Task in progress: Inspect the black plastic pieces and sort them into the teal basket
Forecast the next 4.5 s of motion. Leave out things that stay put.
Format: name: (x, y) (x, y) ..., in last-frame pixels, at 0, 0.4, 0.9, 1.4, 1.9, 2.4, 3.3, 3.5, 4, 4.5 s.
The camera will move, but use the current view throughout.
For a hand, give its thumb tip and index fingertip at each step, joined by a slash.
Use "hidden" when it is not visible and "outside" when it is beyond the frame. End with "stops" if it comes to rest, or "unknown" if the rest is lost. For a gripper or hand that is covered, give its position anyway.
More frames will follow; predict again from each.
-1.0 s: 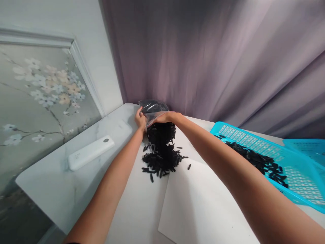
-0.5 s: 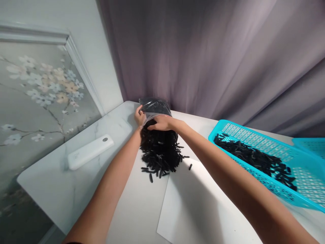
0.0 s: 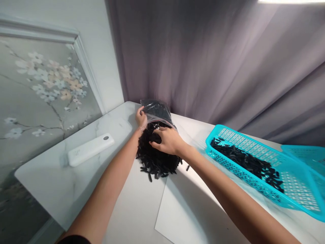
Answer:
handful of black plastic pieces: hidden hidden hidden (160, 149) (181, 134) (234, 169) (262, 212) stops
small black plastic piece: hidden hidden hidden hidden hidden hidden (250, 182) (256, 190) (269, 201) (271, 202)
left hand: (144, 107)/(143, 106) (145, 107)/(143, 106) (141, 106)/(142, 106) (141, 106)/(141, 107) (141, 84)/(144, 81) (230, 163)/(238, 163) (247, 179)/(247, 179) (256, 187)/(259, 188) (260, 195)/(268, 193) (267, 204)/(267, 195)
right hand: (151, 142)/(154, 136) (152, 156)/(154, 142) (156, 171)/(155, 138) (155, 155)/(153, 141) (171, 137)/(171, 135) (215, 168)/(216, 164) (258, 212)/(246, 185) (261, 194)/(253, 194) (273, 204)/(281, 220) (279, 204)/(268, 206)

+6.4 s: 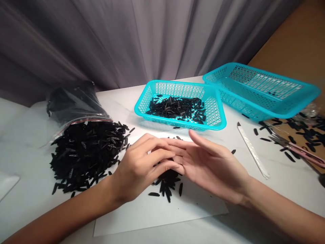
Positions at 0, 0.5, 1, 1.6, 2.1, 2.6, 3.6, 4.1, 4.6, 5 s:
small black plastic piece: (192, 139) (170, 157) (170, 152) (171, 154) (184, 147) hidden hidden hidden hidden hidden
left hand: (175, 161)/(178, 156) (165, 155)/(168, 157) (166, 155)/(166, 151) (168, 156)/(166, 154) (171, 162)/(169, 153) (168, 161)/(168, 160) (168, 155)/(168, 154) (169, 158)/(168, 156) (167, 162)/(167, 156) (170, 161)/(169, 157)
right hand: (185, 132)/(162, 143) (170, 158)/(162, 145) (175, 152)/(174, 151) (175, 154)/(176, 148) (197, 153)/(197, 146) (224, 152)/(220, 147) (174, 155)/(176, 159) (175, 155)/(178, 165) (201, 116)/(190, 113) (174, 154)/(169, 157)

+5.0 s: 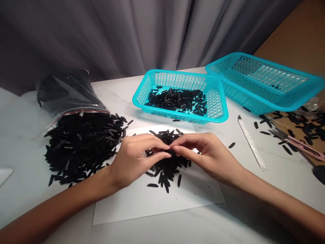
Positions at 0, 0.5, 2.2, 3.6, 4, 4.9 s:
small black plastic piece: hidden hidden (170, 154) (171, 152) (172, 153) (191, 103)
left hand: (169, 154)/(169, 149) (168, 150)/(164, 148) (174, 160)/(163, 155) (169, 154)/(165, 151) (172, 156)/(166, 152) (167, 152)/(167, 143)
right hand: (173, 147)/(168, 150) (173, 147)/(170, 148) (191, 148)/(188, 146) (177, 155)/(175, 152) (178, 153)/(176, 155) (197, 106)/(193, 116)

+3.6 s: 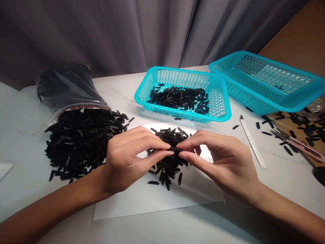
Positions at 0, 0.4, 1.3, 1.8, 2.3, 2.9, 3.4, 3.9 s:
small black plastic piece: (175, 150) (175, 151) (195, 100) hidden hidden hidden hidden hidden
small black plastic piece: hidden hidden hidden hidden (172, 143) (172, 147) (172, 148) (175, 149)
left hand: (172, 152)/(169, 148) (175, 153)/(169, 150) (169, 150)/(169, 141) (158, 146)/(163, 144) (167, 145)/(167, 143) (171, 150)/(168, 147) (171, 149)/(169, 147) (171, 150)/(171, 147)
right hand: (180, 153)/(179, 150) (181, 151)/(179, 153) (202, 104)/(197, 114) (174, 146)/(168, 141) (179, 145)/(176, 145) (176, 146)/(175, 147) (178, 149)/(178, 149) (178, 152)/(179, 151)

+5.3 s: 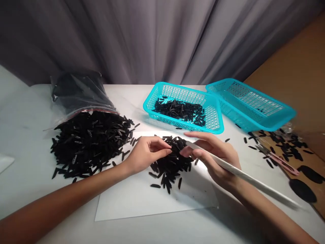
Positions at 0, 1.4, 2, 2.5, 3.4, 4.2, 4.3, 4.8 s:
white wrapped craft knife: (239, 174) (235, 183) (237, 184) (236, 195) (236, 190) (220, 202) (219, 201) (215, 201)
small black plastic piece: (173, 149) (173, 153) (173, 154) stops
right hand: (192, 149)/(187, 144) (182, 163)/(188, 164) (182, 163)/(190, 165) (183, 165)/(188, 169) (181, 164)/(189, 165) (179, 159)/(178, 159) stops

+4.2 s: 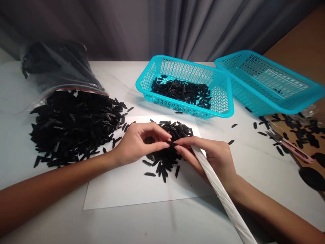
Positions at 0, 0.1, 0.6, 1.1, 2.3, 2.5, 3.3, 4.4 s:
white wrapped craft knife: (223, 195) (222, 194) (218, 194) (223, 188) (224, 195) (223, 194) (230, 198) (302, 178)
small black plastic piece: (172, 143) (173, 142) (172, 142) (184, 132) hidden hidden hidden hidden
left hand: (169, 145)/(170, 138) (170, 144)/(170, 136) (170, 144)/(170, 140) (170, 144)/(169, 131) (169, 141)/(169, 137) (170, 141)/(169, 139) (168, 139)/(169, 135) (165, 138)/(166, 135)
right hand: (177, 146)/(175, 147) (178, 145)/(176, 146) (179, 145)/(177, 145) (191, 129)/(190, 127) (177, 142)/(175, 138) (177, 142)/(176, 140) (177, 142)/(175, 145) (217, 105)/(198, 112)

